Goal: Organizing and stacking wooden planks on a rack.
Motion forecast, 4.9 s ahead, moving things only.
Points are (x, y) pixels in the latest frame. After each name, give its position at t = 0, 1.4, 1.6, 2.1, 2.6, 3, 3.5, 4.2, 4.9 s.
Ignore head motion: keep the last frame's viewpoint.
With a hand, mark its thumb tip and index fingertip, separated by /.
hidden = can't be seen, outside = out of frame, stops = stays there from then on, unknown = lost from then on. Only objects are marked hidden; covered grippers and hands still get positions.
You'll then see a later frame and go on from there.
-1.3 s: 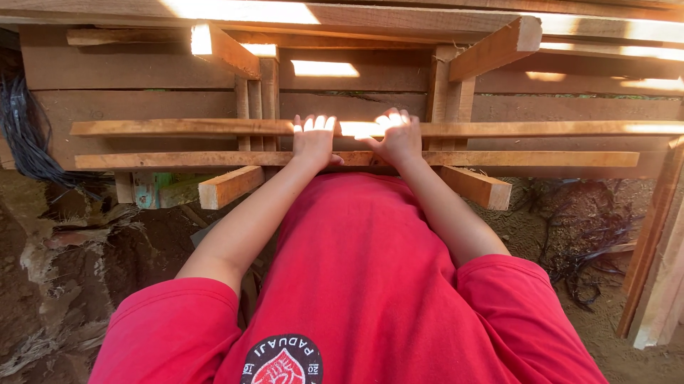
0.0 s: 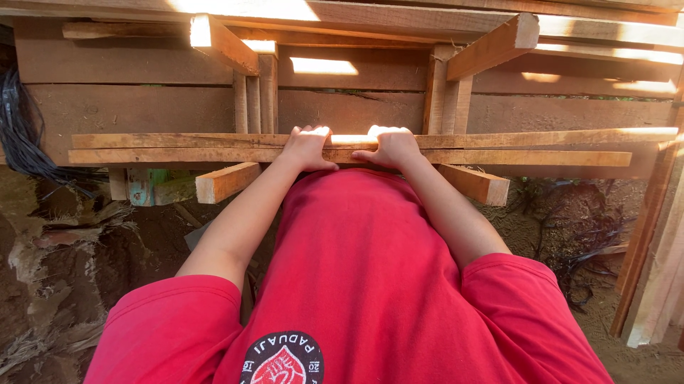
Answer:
medium-length wooden slat: (376, 141) (366, 157) stops
left hand: (331, 169)/(329, 138) (323, 166)/(326, 151) (321, 165)/(325, 153) (326, 169)/(328, 150) (342, 142)/(328, 142) (337, 15)/outside outside outside outside
right hand: (354, 157)/(377, 139) (385, 171)/(382, 150) (386, 170)/(385, 151) (386, 170)/(383, 151) (359, 140)/(374, 132) (381, 6)/outside outside outside outside

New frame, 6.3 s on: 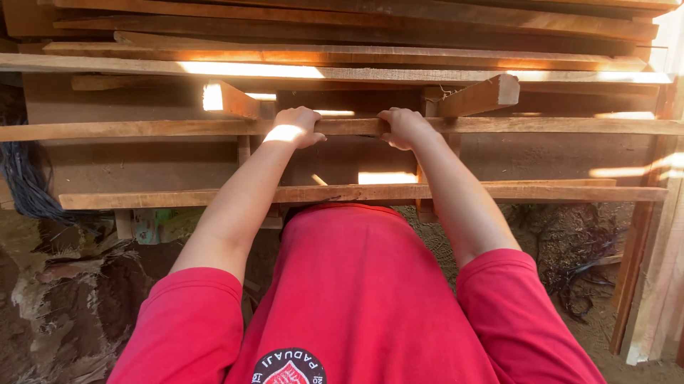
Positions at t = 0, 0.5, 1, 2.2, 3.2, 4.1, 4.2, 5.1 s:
long wooden slat: (347, 127) (349, 126) (351, 129) (345, 195) (337, 196) (344, 214) (345, 216) (346, 225)
left hand: (322, 139)/(318, 124) (313, 136)/(310, 120) (331, 134)/(319, 125) (329, 190)/(323, 185) (339, 211)/(322, 180) (324, 216)/(324, 198) (326, 217)/(324, 201) (333, 221)/(335, 197)
right hand: (383, 139)/(381, 120) (374, 135)/(371, 116) (370, 142)/(369, 122) (359, 189)/(377, 188) (354, 197)/(367, 186) (364, 214)/(364, 192) (366, 215)/(366, 195) (366, 220)/(371, 202)

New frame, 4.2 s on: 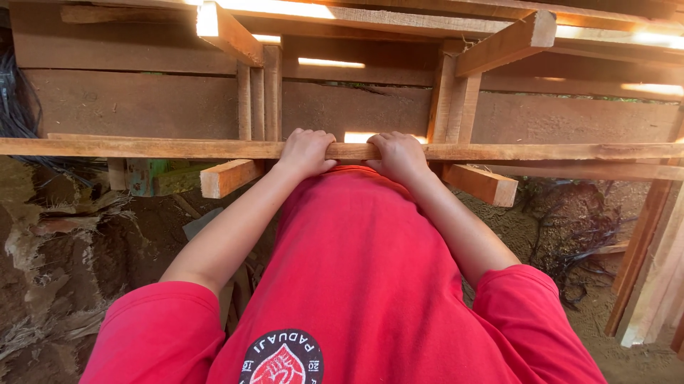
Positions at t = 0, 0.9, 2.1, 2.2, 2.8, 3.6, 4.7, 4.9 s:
medium-length wooden slat: (363, 158) (363, 158) (363, 158) (363, 158) (357, 145) (364, 125) (372, 84) (372, 84)
long wooden slat: (349, 150) (352, 151) (357, 101) (358, 104) (355, 107) (355, 107) (359, 128) (360, 147)
left hand: (328, 164)/(327, 146) (335, 167)/(340, 140) (337, 120)/(338, 96) (338, 123)/(337, 103) (323, 155)/(328, 136) (328, 134)/(327, 113) (348, 141)/(327, 125) (331, 160)/(328, 142)
right hand: (370, 163)/(373, 141) (371, 167)/(377, 147) (376, 120)/(382, 103) (375, 119)/(377, 105) (381, 154)/(379, 138) (380, 128)/(392, 123) (380, 137)/(400, 128) (385, 165)/(390, 139)

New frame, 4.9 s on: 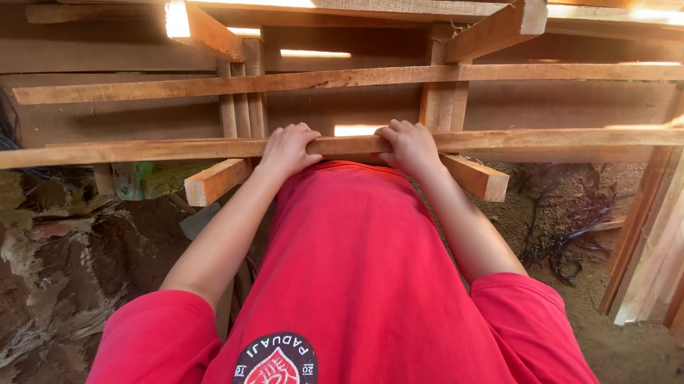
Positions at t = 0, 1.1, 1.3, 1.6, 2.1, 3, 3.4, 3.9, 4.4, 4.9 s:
medium-length wooden slat: (355, 78) (355, 78) (355, 78) (358, 97) (354, 128) (352, 125) (350, 126) (346, 142) stops
left hand: (321, 157)/(317, 138) (324, 163)/(326, 140) (328, 165)/(327, 142) (328, 159)/(327, 124) (323, 161)/(326, 121) (324, 157)/(321, 120) (322, 137)/(318, 125) (322, 164)/(326, 141) (318, 165)/(322, 149) (318, 159)/(320, 144)
right hand: (376, 160)/(379, 134) (379, 160)/(378, 138) (346, 119)/(367, 105) (348, 93)/(360, 84) (344, 132)/(363, 133) (344, 136)/(366, 132) (352, 135)/(369, 116) (357, 162)/(359, 140) (363, 164)/(360, 144) (357, 160)/(356, 141)

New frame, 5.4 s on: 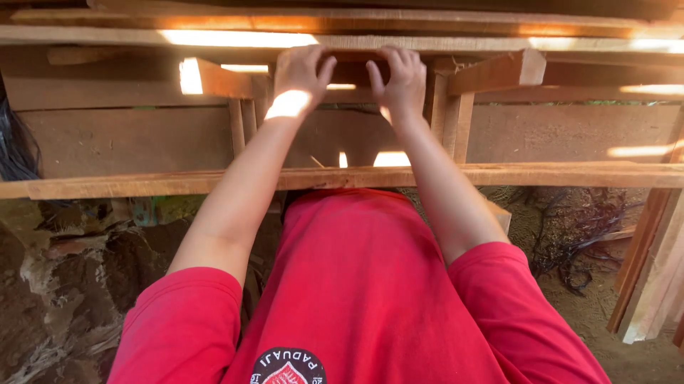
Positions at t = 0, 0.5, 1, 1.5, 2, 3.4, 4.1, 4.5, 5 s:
shorter wooden slat: (347, 22) (348, 22) outside (358, 97) (351, 103) (357, 165) (348, 132) (356, 157) (355, 165)
left hand: (333, 67)/(328, 50) (308, 34)/(296, 14) (285, 5)/outside (305, 108)/(308, 88) (310, 119)/(309, 104) (336, 191)/(336, 175) (338, 190)/(336, 175) (333, 191)/(340, 150) (333, 194)/(339, 155)
right hand: (371, 65)/(382, 52) (396, 32)/(412, 12) unknown

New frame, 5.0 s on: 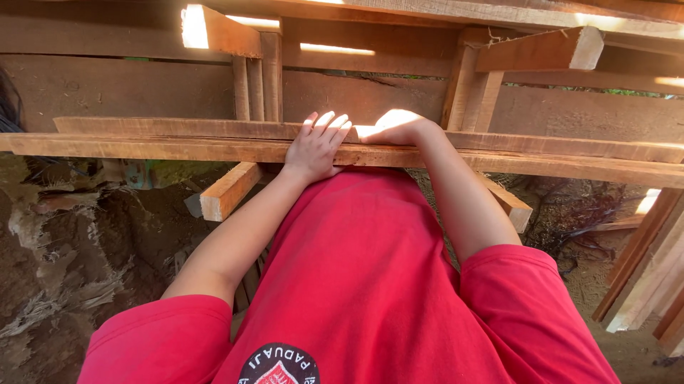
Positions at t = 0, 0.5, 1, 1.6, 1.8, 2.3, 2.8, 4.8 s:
shorter wooden slat: (366, 134) (366, 105) (369, 137) (370, 136) (368, 134) (369, 134) (370, 135) (370, 105)
right hand: (363, 146)/(380, 144) (373, 122)/(377, 93) (353, 144)/(372, 140) (356, 140)/(377, 138) (357, 139)/(381, 138) unknown

